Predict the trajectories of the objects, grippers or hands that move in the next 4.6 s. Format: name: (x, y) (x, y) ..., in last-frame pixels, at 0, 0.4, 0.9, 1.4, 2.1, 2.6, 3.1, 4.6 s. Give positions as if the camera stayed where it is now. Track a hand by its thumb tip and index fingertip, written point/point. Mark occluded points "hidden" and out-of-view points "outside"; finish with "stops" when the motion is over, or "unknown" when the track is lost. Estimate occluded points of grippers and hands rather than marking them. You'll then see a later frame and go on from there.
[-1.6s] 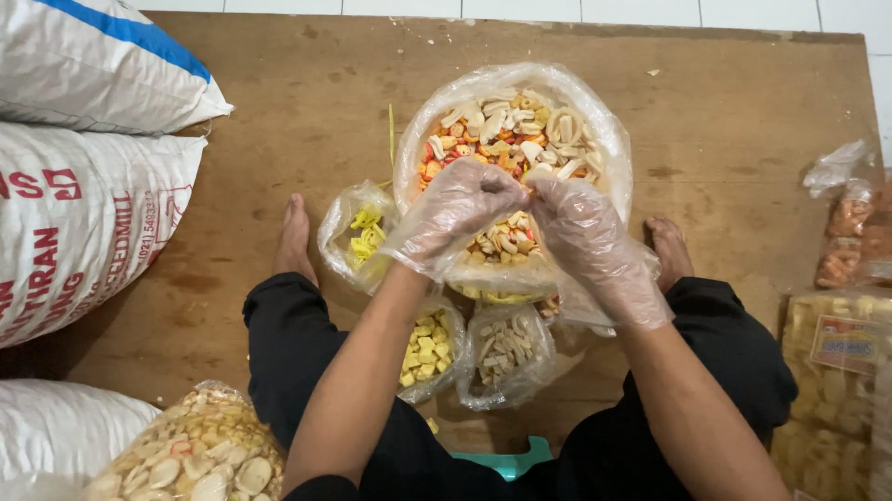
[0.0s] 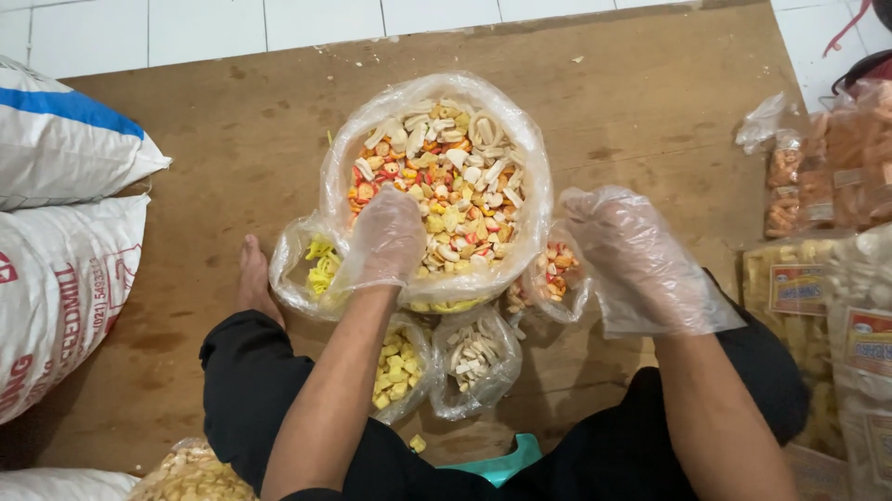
small yellow-orange cracker: hidden hidden (462, 227) (471, 210) (585, 211) hidden hidden hidden
left hand: (403, 216)/(401, 217) (421, 226)/(420, 233) (443, 219)/(445, 218) (439, 232)/(440, 231) (441, 237)/(431, 233) (439, 219)/(445, 225) (439, 226)/(442, 223) (431, 202)/(433, 191)
right hand: (545, 231)/(546, 216) (493, 240)/(486, 218) (444, 237)/(448, 231) (467, 228)/(468, 207) (571, 222)/(567, 222) (588, 232)/(583, 212) (585, 232)/(578, 187) (432, 209)/(430, 207)

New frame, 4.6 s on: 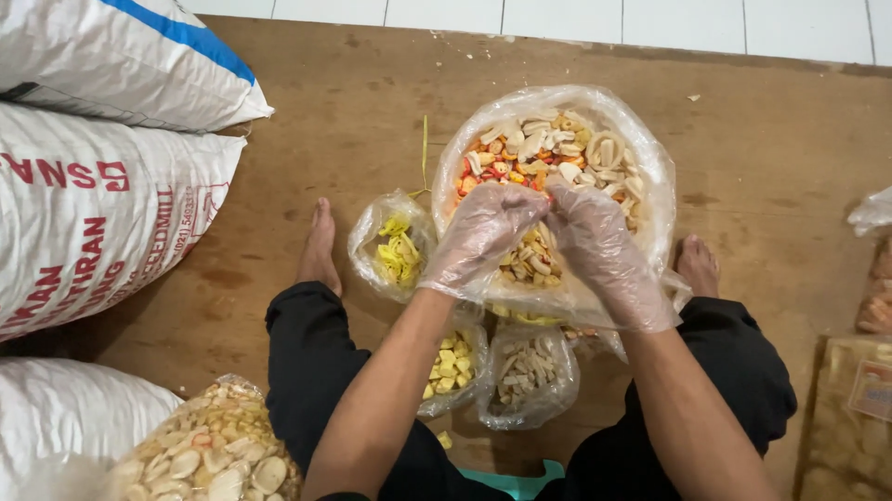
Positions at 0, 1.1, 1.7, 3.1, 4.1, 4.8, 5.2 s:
left hand: (548, 211)/(551, 201) (576, 238)/(586, 247) (564, 226)/(554, 222) (581, 240)/(563, 242) (521, 188)/(523, 185) (463, 179)/(459, 190) (455, 192)/(441, 196)
right hand: (541, 217)/(539, 215) (744, 271)/(733, 247) (686, 274)/(693, 241) (566, 243)/(553, 225) (613, 197)/(608, 206) (743, 232)/(730, 217) (694, 303)/(694, 269)

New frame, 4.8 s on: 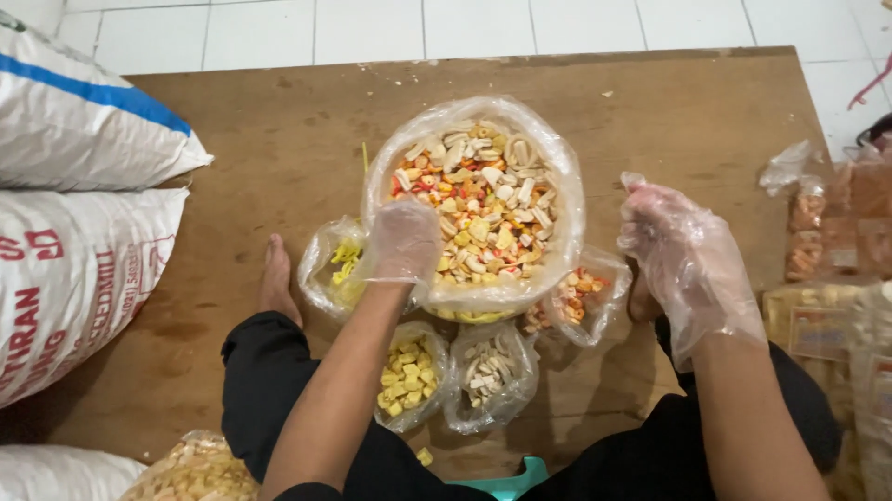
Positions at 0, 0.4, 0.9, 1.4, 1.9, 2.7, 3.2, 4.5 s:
left hand: (399, 196)/(395, 206) (396, 209)/(383, 215) (420, 221)/(416, 225) (447, 229)/(453, 210) (476, 217)/(470, 192) (492, 225)/(492, 228) (509, 253)/(493, 260) (437, 223)/(445, 221)
right hand: (635, 203)/(626, 192) (625, 277)/(621, 247) (580, 249)/(594, 229) (488, 259)/(483, 221) (462, 234)/(454, 222) (571, 226)/(569, 215) (642, 322)/(638, 273) (489, 225)/(513, 248)

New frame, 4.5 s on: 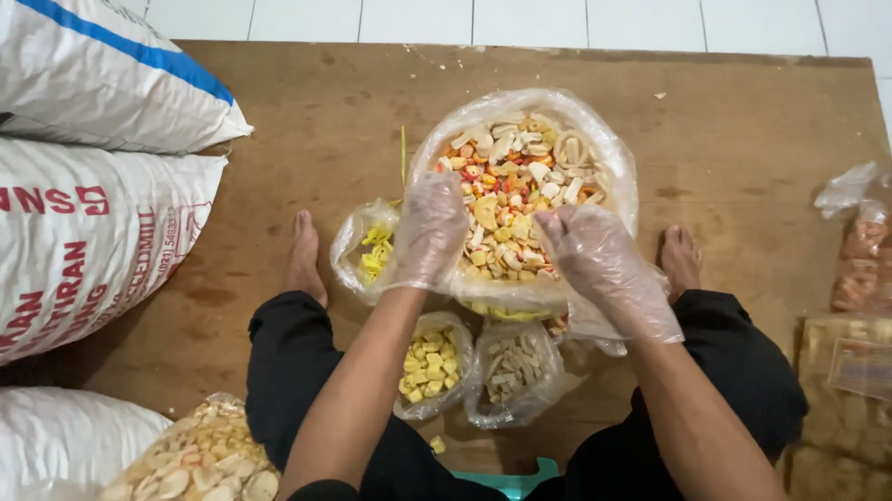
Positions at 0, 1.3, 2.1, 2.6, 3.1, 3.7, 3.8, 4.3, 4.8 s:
red and orange cracker: hidden hidden (523, 220) (519, 223) (543, 219) (568, 214) (582, 213) (634, 217) (685, 259)
red-edged white cracker: hidden hidden hidden (508, 238) (518, 243) (530, 221) (530, 213) (552, 205) (571, 198)
left hand: (481, 213)/(488, 212) (448, 190)/(440, 177) (520, 241)/(539, 212) (517, 223)/(523, 205) (536, 223)/(538, 208) (543, 204)/(538, 190) (538, 200)/(533, 185) (550, 197)/(548, 173) (564, 195)/(559, 172)
right hand: (536, 221)/(559, 246) (634, 251)/(661, 225) (510, 235)/(506, 205) (521, 234)/(504, 207) (531, 243)/(521, 202) (557, 234)/(560, 203) (594, 237)/(598, 212) (643, 214)/(638, 201) (683, 262)/(681, 243)

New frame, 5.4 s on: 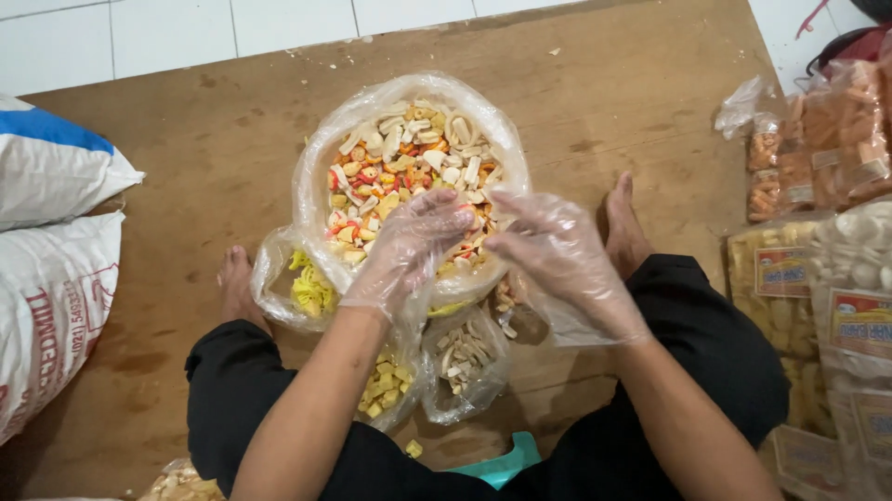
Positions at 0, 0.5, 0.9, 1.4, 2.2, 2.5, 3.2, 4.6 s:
red-edged white cracker: (461, 206) (460, 221) (433, 211) hidden hidden hidden hidden hidden
left hand: (465, 218)/(450, 193) (461, 241)/(449, 200) (440, 223)/(433, 199) (419, 204)/(425, 197) (459, 198)/(464, 185) (466, 206)/(472, 193) (429, 237)/(443, 238) (457, 251)/(459, 238)
right hand: (484, 248)/(489, 193) (453, 235)/(452, 209) (460, 209)/(459, 179) (505, 212)/(506, 197) (556, 229)/(546, 206) (500, 241)/(496, 205) (406, 242)/(401, 220) (572, 221)/(566, 208)

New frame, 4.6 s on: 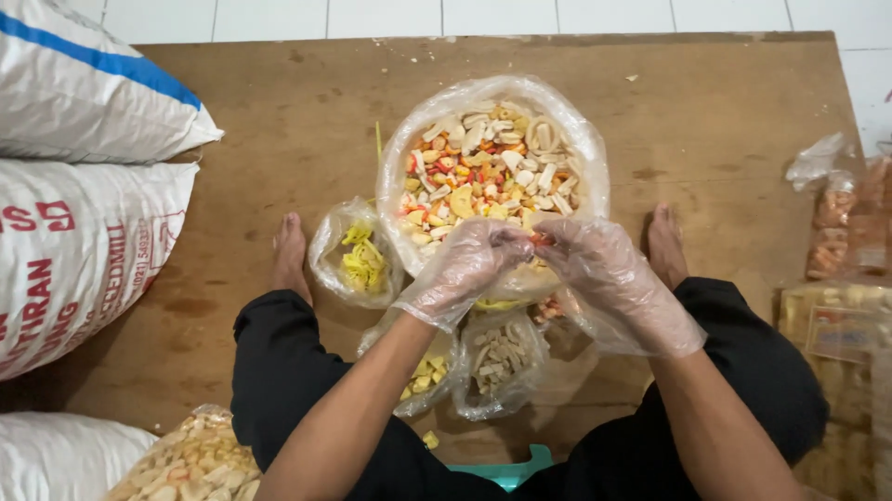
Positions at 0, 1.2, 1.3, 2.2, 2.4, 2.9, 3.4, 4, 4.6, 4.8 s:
orange cracker clump: hidden hidden hidden (544, 200) (539, 193) (521, 197) (489, 200) (464, 195) (484, 192) (495, 198)
left hand: (533, 251)/(536, 240) (526, 214)/(575, 174) (537, 223)/(564, 183) (538, 214)/(538, 202) (539, 198)/(526, 175) (521, 209)/(522, 194) (500, 213)/(500, 195) (473, 201)/(479, 198) (475, 206)/(492, 208) (487, 208)/(503, 210)
right hand: (632, 246)/(627, 232) (710, 195)/(617, 217) (673, 186)/(599, 216) (610, 224)/(654, 194) (589, 230)/(619, 193) (528, 220)/(532, 191) (495, 211)/(496, 194) (489, 205)/(473, 192) (495, 194)/(490, 177) (499, 200)/(497, 180)

